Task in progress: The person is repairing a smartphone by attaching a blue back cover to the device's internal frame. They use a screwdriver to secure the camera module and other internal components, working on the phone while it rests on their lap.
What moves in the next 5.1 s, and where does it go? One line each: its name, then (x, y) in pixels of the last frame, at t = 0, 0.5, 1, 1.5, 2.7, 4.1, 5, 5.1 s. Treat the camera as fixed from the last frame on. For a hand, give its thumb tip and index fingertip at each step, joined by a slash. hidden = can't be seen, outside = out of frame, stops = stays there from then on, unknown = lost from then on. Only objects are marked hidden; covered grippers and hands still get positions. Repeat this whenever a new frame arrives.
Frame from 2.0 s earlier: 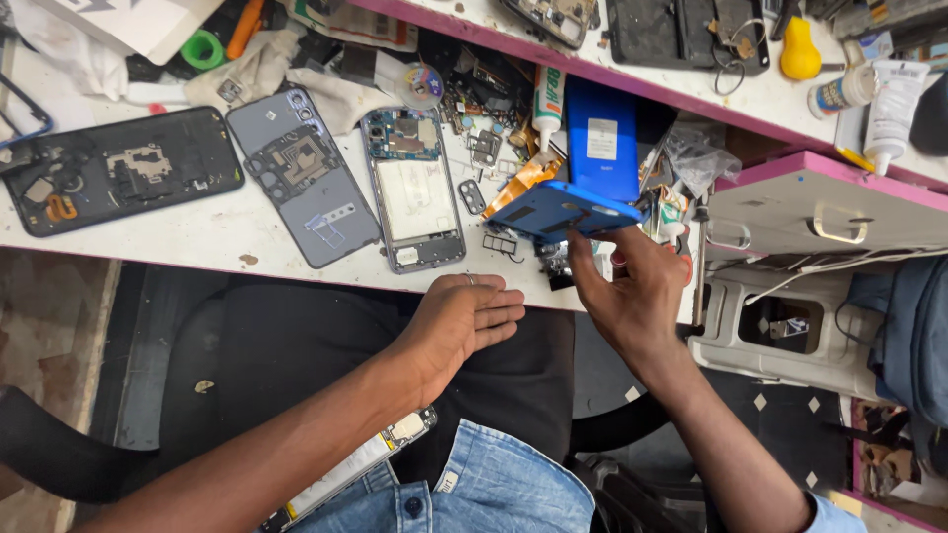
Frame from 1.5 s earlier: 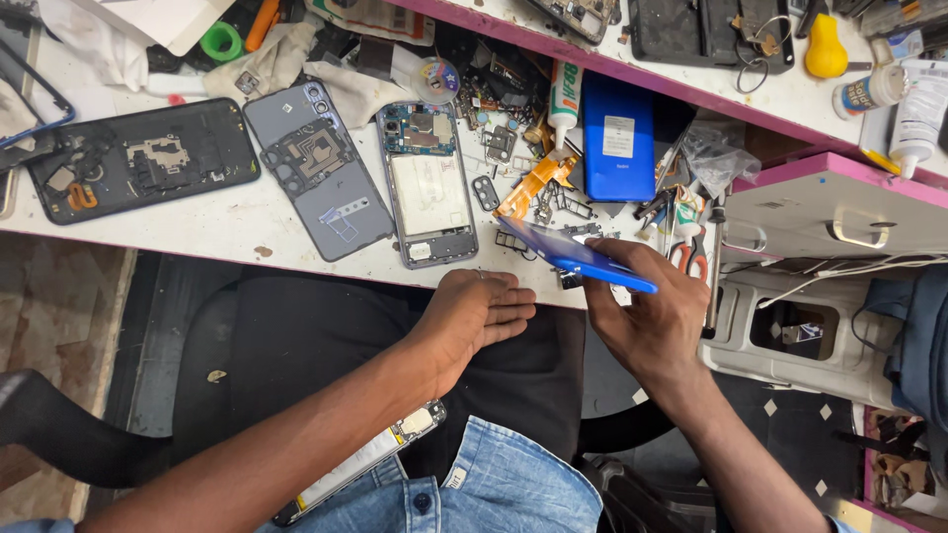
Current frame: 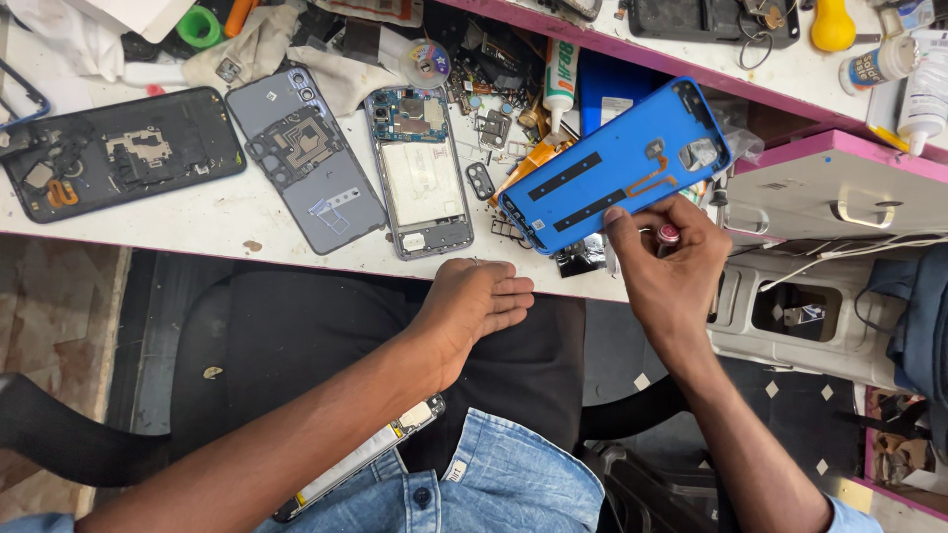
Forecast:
blue phone back cover with orange ribbon cable: (615, 166) (627, 183) (615, 218) (597, 237) (614, 250) (624, 189) (588, 225) (573, 218)
silver screwdriver with red cap: (661, 238) (667, 263) (661, 281) (649, 285) hidden (670, 254) (657, 277) (632, 284)
left hand: (505, 267)/(518, 280) (538, 241)/(531, 228) (549, 230)/(541, 228) (545, 221)/(544, 218) (542, 222)/(552, 227) (519, 222)/(511, 189) (548, 235)/(542, 229) (535, 230)/(527, 229)
right hand: (614, 210)/(617, 208) (620, 224)/(635, 225) (606, 234)/(630, 224) (596, 237)/(615, 234) (601, 237)/(624, 239) (613, 231)/(624, 234) (638, 240)/(612, 246) (593, 274)/(574, 270)

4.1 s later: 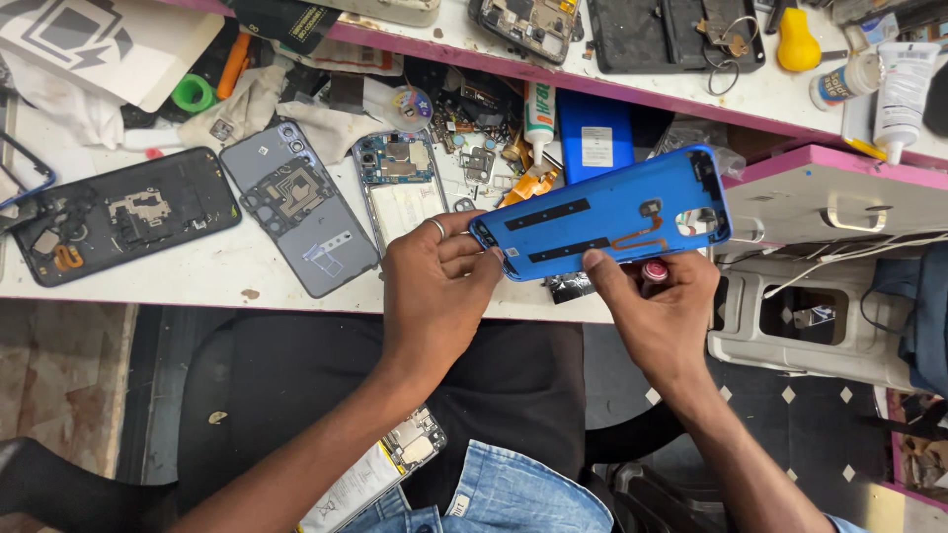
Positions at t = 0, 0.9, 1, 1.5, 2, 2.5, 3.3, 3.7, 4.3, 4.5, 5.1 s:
blue phone back cover with orange ribbon cable: (600, 213) (564, 254) (548, 247) (557, 237) (505, 294) (446, 349) (420, 366) (424, 366) (446, 376) (453, 379) (462, 376)
opened phone body with white battery: (367, 474) (367, 474) (367, 474) (381, 448) (341, 438) (368, 376) (356, 386) (363, 390) (380, 377) (381, 371) (381, 381)
silver screwdriver with red cap: (650, 275) (636, 302) (612, 310) hidden hidden hidden (485, 411) (491, 410) (517, 408) (528, 407) (541, 398)
left hand: (497, 252)/(489, 219) (523, 267)/(518, 260) (507, 265)/(503, 261) (392, 471)/(352, 393) (360, 417)/(364, 395) (313, 339)/(410, 317) (310, 345)/(419, 308) (366, 360)/(411, 317) (386, 358)/(421, 307) (391, 357)/(439, 317) (406, 354)/(436, 323)
right hand: (593, 254)/(604, 257) (615, 265)/(590, 272) (573, 301)/(555, 296) (580, 331)/(571, 296) (524, 366)/(518, 293) (492, 425)/(481, 337) (416, 457)/(446, 346) (426, 446)/(455, 350) (458, 459)/(471, 352) (464, 461)/(480, 350) (484, 454)/(494, 346)

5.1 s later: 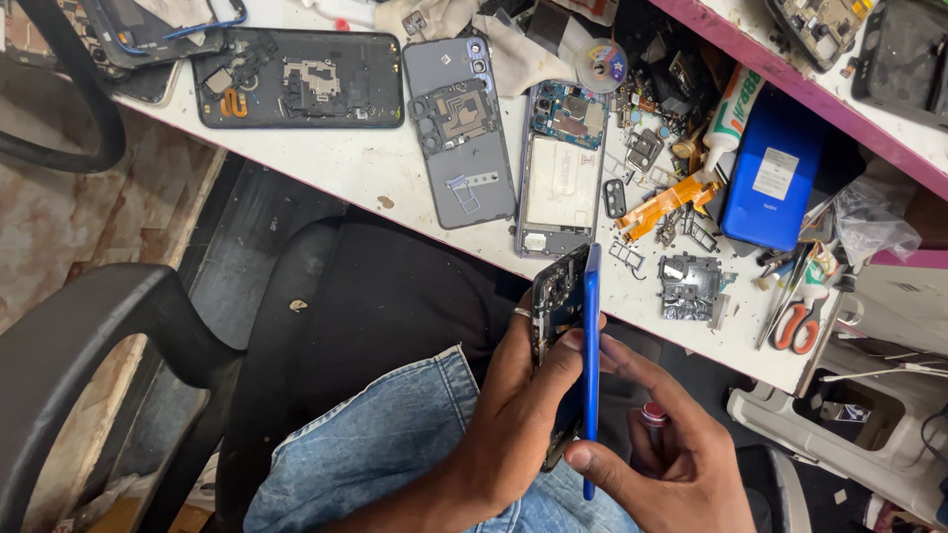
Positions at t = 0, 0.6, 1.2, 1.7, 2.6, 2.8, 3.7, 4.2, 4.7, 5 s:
blue phone back cover with orange ribbon cable: (591, 370) (591, 363) (605, 363) (606, 354) (619, 352) (622, 355) (584, 356) (498, 388) (464, 395) (458, 392)
opened phone body with white battery: (557, 352) (556, 359) (567, 361) (563, 360) (578, 349) (581, 350) (530, 361) (592, 381) (571, 401) (554, 395)
silver screwdriver with red cap: (652, 419) (653, 412) (663, 412) (653, 409) (654, 400) (656, 403) (668, 414) (673, 420) (645, 446) (622, 439)
left hand: (573, 332)/(598, 310) (540, 327)/(571, 316) (554, 336)/(598, 339) (564, 332)/(612, 312) (569, 333)/(614, 338) (578, 339)/(615, 335) (506, 291)/(569, 296) (458, 289)/(534, 305) (498, 314)/(549, 322) (422, 267)/(556, 300)
right hand: (571, 451)/(611, 348) (574, 442)/(615, 341) (580, 437)/(625, 341) (544, 440)/(642, 322) (556, 437)/(647, 327) (558, 437)/(648, 329) (536, 415)/(632, 334) (611, 411)/(641, 361) (578, 454)/(594, 378) (558, 440)/(573, 381)

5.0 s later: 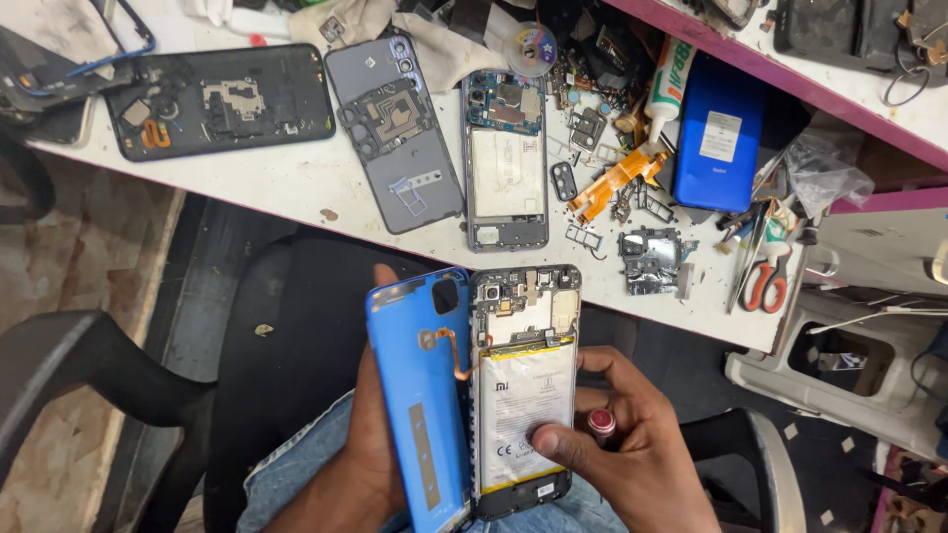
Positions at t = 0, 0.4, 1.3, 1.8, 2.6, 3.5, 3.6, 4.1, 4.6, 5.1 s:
blue phone back cover with orange ribbon cable: (424, 400) (436, 400) (444, 364) (442, 365) (429, 357) (452, 385) stops
opened phone body with white battery: (524, 389) (530, 388) (537, 377) (529, 367) (514, 352) (520, 379) stops
silver screwdriver with red cap: (600, 423) (601, 426) hidden hidden (672, 264) (599, 331) (596, 332) hidden hidden hidden
left hand: (373, 280)/(515, 295) (418, 298)/(503, 304) (425, 249)/(504, 251) (432, 243)/(515, 267) (421, 230)/(504, 256) (457, 268)/(527, 294) (458, 270)/(528, 296) (451, 268)/(523, 292) (449, 263)/(534, 286) (448, 263)/(534, 282)
right hand: (537, 433)/(548, 372) (533, 426)/(556, 368) (640, 253)/(634, 244) (608, 239)/(604, 229) (618, 262)/(608, 246) (535, 331)/(527, 308) (532, 331)/(525, 308) (529, 325)/(516, 290) (527, 349)/(515, 320) (529, 349)/(516, 319)

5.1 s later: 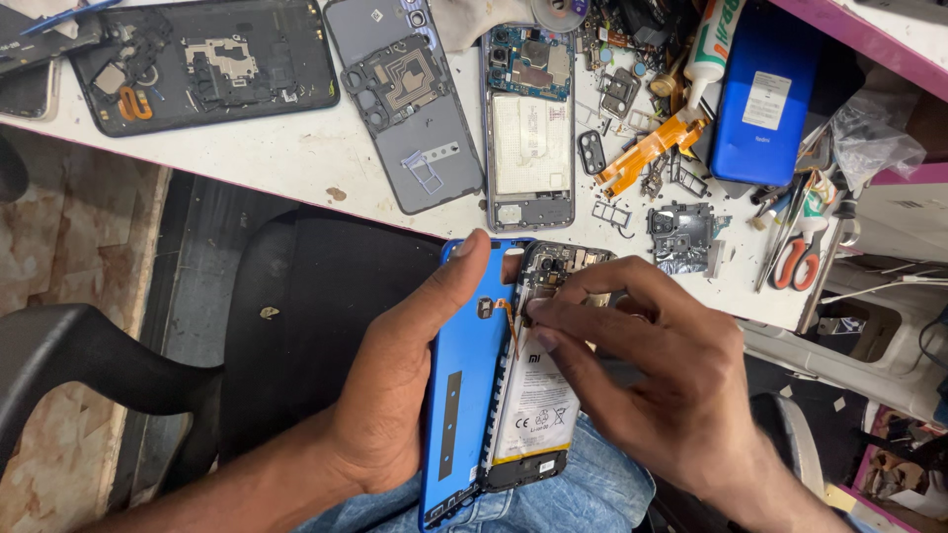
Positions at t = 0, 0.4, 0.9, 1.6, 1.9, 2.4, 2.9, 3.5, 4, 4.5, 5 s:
blue phone back cover with orange ribbon cable: (467, 378) (457, 375) (455, 369) (457, 360) (454, 358) (453, 358) (452, 355) (458, 356) (459, 356) (456, 355) (460, 377)
silver screwdriver with red cap: hidden (756, 269) (771, 240) (748, 210) (798, 232) (784, 246) (721, 217) (688, 230) (735, 199) (724, 199) (773, 271)
left hand: (466, 244)/(559, 263) (448, 233)/(555, 263) (435, 220)/(549, 256) (435, 218)/(537, 245) (431, 222)/(529, 237) (435, 220)/(526, 228) (434, 226)/(517, 232) (439, 226)/(525, 242) (442, 223)/(531, 236) (438, 224)/(529, 244) (454, 237)/(558, 267)
right hand: (553, 336)/(541, 305) (724, 226)/(720, 212) (760, 214)/(814, 215) (721, 200)/(765, 195) (828, 173)/(829, 160) (795, 189)/(779, 196) (731, 193)/(772, 194) (669, 229)/(709, 217) (725, 190)/(762, 175) (718, 193)/(756, 176) (783, 242)/(835, 227)

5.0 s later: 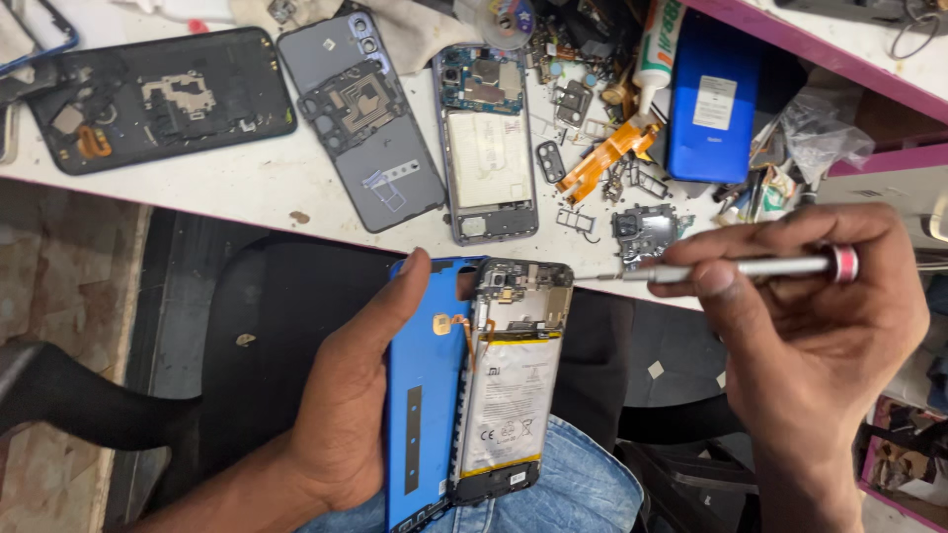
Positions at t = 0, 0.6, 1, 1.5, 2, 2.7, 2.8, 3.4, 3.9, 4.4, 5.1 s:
silver screwdriver with red cap: (718, 271) (639, 300) (637, 298) (722, 202) (704, 184) (675, 184) (679, 186) (628, 282) (621, 283) (626, 303) (578, 361)
left hand: (410, 256)/(519, 278) (426, 269)/(525, 294) (425, 266)/(527, 291) (422, 267)/(524, 288) (422, 260)/(518, 286) (419, 271)/(516, 291) (419, 268)/(516, 288) (425, 266)/(520, 291) (423, 269)/(520, 293) (425, 268)/(519, 292) (431, 277)/(526, 301)
right hand: (725, 242)/(770, 226) (638, 289)/(686, 261) (633, 283)/(681, 255) (731, 184)/(781, 147) (710, 163)/(741, 138) (687, 165)/(706, 140) (691, 162)/(707, 133) (635, 266)/(674, 241) (630, 266)/(672, 244) (633, 288)/(681, 270) (532, 398)/(617, 345)

